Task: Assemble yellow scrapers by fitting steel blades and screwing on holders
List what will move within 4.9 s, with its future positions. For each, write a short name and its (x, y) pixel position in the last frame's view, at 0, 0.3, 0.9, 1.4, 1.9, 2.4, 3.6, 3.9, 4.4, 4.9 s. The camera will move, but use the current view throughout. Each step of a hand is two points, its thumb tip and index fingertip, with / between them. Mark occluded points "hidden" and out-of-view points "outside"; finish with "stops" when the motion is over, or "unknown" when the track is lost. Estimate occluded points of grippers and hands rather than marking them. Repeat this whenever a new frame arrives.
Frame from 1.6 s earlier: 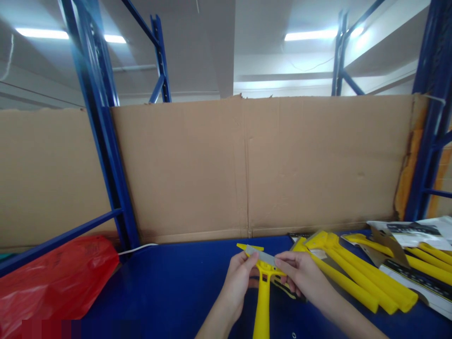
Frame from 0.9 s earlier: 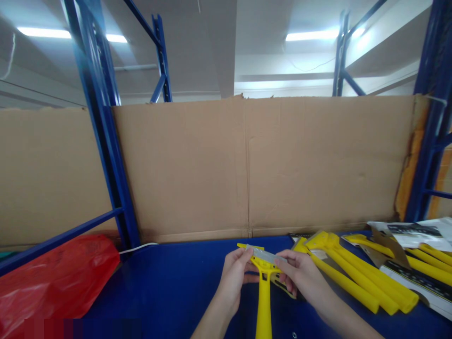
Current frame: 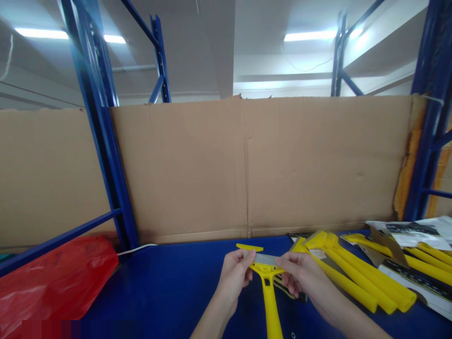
yellow scraper handle: (270, 300) (270, 301) (272, 295) (281, 298) (280, 297) (290, 292) (290, 292) (288, 293) (280, 299) (281, 299)
steel scraper blade: (266, 259) (267, 259) (267, 251) (275, 254) (268, 252) (273, 246) (274, 247) (271, 250) (273, 252) hidden
yellow blade holder plate: (250, 248) (250, 248) (250, 248) (250, 248) (250, 248) (250, 248) (234, 248) (240, 240) (261, 257) (263, 255)
left hand: (259, 247)/(258, 260) (260, 246)/(256, 253) (257, 247)/(251, 240) (263, 248)/(257, 246) (256, 246)/(251, 244) (232, 241)/(235, 241) (223, 255)/(232, 252) (239, 240)/(232, 228) (258, 244)/(254, 245) (260, 245)/(256, 244)
right hand: (271, 256)/(279, 268) (271, 256)/(279, 267) (268, 254)/(271, 271) (265, 268)/(265, 279) (265, 277)/(264, 277) (272, 269)/(271, 269) (273, 268)/(273, 270) (270, 272)/(270, 273) (263, 280)/(264, 282) (263, 280)/(265, 282)

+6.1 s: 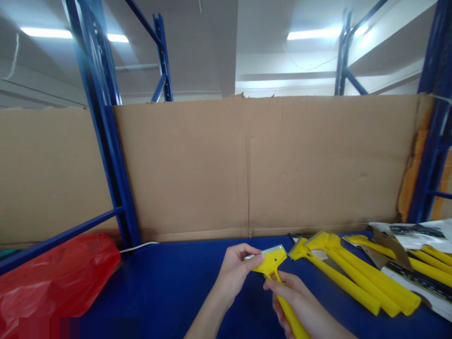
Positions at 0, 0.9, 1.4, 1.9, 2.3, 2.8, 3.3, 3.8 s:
yellow scraper handle: (282, 298) (287, 293) (287, 294) (288, 294) (298, 284) (298, 285) (296, 286) (290, 292)
steel scraper blade: (266, 251) (273, 248) (274, 249) (274, 249) (284, 240) (284, 240) (282, 241) (277, 246)
yellow blade holder plate: (269, 260) (273, 257) (274, 258) (275, 257) (285, 248) (285, 248) (284, 249) (279, 255)
left hand: (268, 256)/(262, 255) (256, 242)/(261, 245) (259, 251)/(262, 247) (265, 254)/(262, 246) (264, 258)/(266, 263) (291, 338)/outside (278, 313)/(281, 309) (268, 257)/(263, 258)
right hand: (267, 277)/(267, 285) (272, 259)/(272, 281) (272, 260)/(273, 282) (273, 260)/(273, 281) (281, 250)/(282, 270) (282, 250)/(283, 269) (281, 251)/(282, 270) (277, 260)/(276, 279)

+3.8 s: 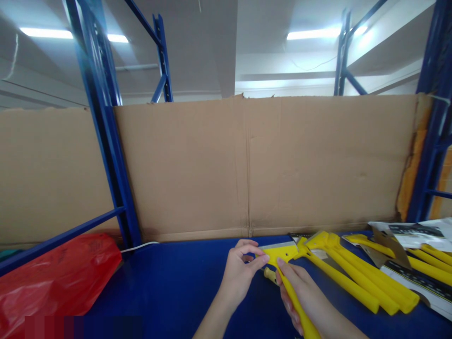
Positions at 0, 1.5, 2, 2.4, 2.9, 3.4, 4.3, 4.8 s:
yellow scraper handle: (290, 291) (297, 288) (235, 216) (228, 218) (234, 219) (254, 225) (265, 227) (258, 228)
steel scraper blade: (277, 246) (278, 251) (252, 241) (249, 240) (256, 241) (277, 253) (280, 264) (278, 266)
small steel screw: hidden hidden outside (288, 316) (278, 290) (269, 269) (271, 264) (269, 262)
left hand: (269, 256)/(264, 257) (259, 264)/(269, 258) (245, 245)/(244, 245) (245, 246)/(243, 244) (254, 249)/(249, 247) (273, 261)/(267, 259) (280, 266)/(274, 266) (279, 264)/(274, 263)
right hand: (277, 260)/(276, 278) (280, 254)/(275, 279) (283, 308)/(285, 312) outside (298, 331)/(293, 335) (266, 267)/(268, 274) (273, 261)/(278, 263) (277, 258)/(282, 268)

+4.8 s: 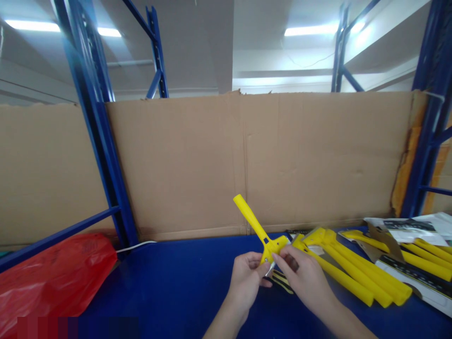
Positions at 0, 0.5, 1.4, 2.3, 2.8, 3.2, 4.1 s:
yellow scraper handle: (256, 225) (226, 221) (230, 223) (232, 223) (234, 222) (233, 222) (230, 222)
steel scraper blade: (275, 263) (247, 242) (248, 245) (244, 247) stops
yellow and black screwdriver: (278, 279) (276, 273) (274, 263) stops
left hand: (276, 261)/(272, 259) (241, 249)/(241, 246) (245, 252)/(243, 250) (242, 253)/(239, 251) (241, 255)/(239, 253) (238, 255)/(239, 253) (235, 254)/(236, 251)
right hand: (274, 254)/(279, 265) (286, 277)/(276, 274) (280, 265)/(272, 261) (282, 265)/(279, 250) (282, 256)/(278, 251) (282, 257)/(279, 250) (279, 257)/(280, 247)

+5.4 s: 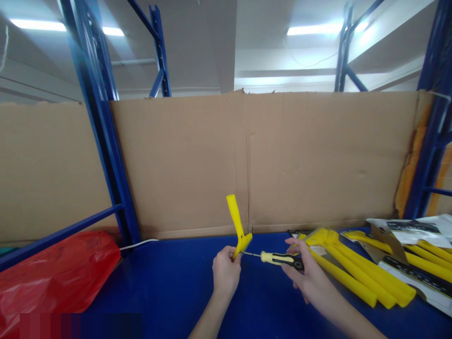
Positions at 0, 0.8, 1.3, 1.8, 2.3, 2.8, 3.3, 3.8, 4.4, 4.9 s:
right hand: (282, 257)/(284, 243) (285, 251)/(283, 253) (285, 252)/(283, 252) (286, 251)/(283, 251) (285, 250)/(284, 250) (285, 251)/(284, 249) (283, 257)/(284, 244) (283, 258)/(285, 242) (286, 254)/(285, 245) (286, 254)/(286, 248)

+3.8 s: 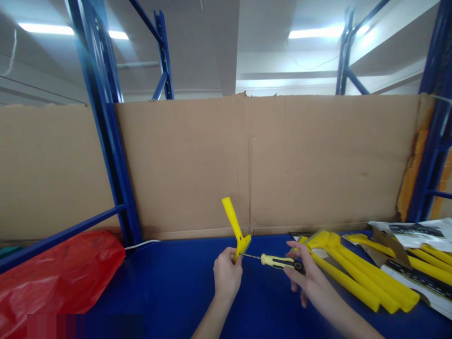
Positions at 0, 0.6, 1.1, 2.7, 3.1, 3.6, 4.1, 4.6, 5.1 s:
yellow scraper handle: (234, 222) (237, 222) (241, 223) (232, 219) (276, 239) (289, 272) (292, 263) (284, 273) (284, 273)
steel scraper blade: hidden hidden hidden hidden hidden hidden (271, 227) (255, 236) (255, 236)
yellow and black screwdriver: (276, 262) (278, 261) (280, 262) (271, 278) (277, 282) (278, 296) stops
left hand: (237, 257)/(241, 256) (239, 257)/(243, 255) (240, 258)/(244, 256) (233, 250)/(235, 248) (241, 250)/(248, 246) (244, 252)/(253, 244) (289, 310)/(288, 315) outside (277, 304)/(279, 303)
right hand: (284, 260)/(286, 244) (287, 257)/(287, 247) (288, 257)/(287, 250) (276, 286)/(273, 293) (280, 272)/(281, 272) (282, 262)/(279, 259) (287, 255)/(286, 249) (280, 264)/(275, 258) (278, 266)/(274, 260)

